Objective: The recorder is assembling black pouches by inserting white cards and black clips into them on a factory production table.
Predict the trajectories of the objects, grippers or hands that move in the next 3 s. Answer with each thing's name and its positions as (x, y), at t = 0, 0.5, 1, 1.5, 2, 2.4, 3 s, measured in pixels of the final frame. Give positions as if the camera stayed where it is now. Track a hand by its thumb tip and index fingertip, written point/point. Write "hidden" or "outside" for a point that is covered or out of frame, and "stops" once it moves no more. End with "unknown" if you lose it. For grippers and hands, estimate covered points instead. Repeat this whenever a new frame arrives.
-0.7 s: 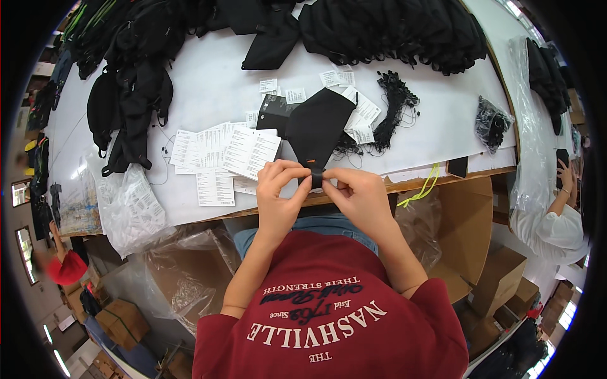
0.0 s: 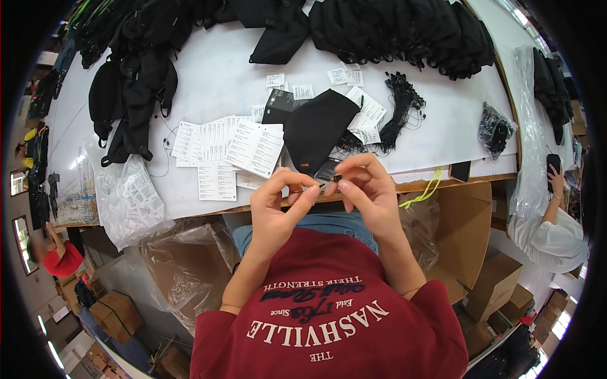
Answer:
black fabric pouch: (317, 130) (317, 130) (317, 130) (317, 130) (329, 147) (333, 161) (330, 183)
black hang tag with string fastener: (328, 172) (326, 173) (326, 173) (328, 182) (369, 222) hidden hidden
left hand: (316, 191)/(313, 187) (316, 193)/(313, 191) (318, 193)/(315, 193) (324, 197)/(321, 195) (352, 237)/(348, 234) (317, 181)/(334, 167) (318, 201)/(323, 186)
right hand: (344, 183)/(341, 174) (336, 191)/(336, 180) (334, 191)/(335, 163) (336, 197)/(334, 172) (349, 161)/(348, 171) (354, 182)/(366, 178) (353, 193)/(361, 187)

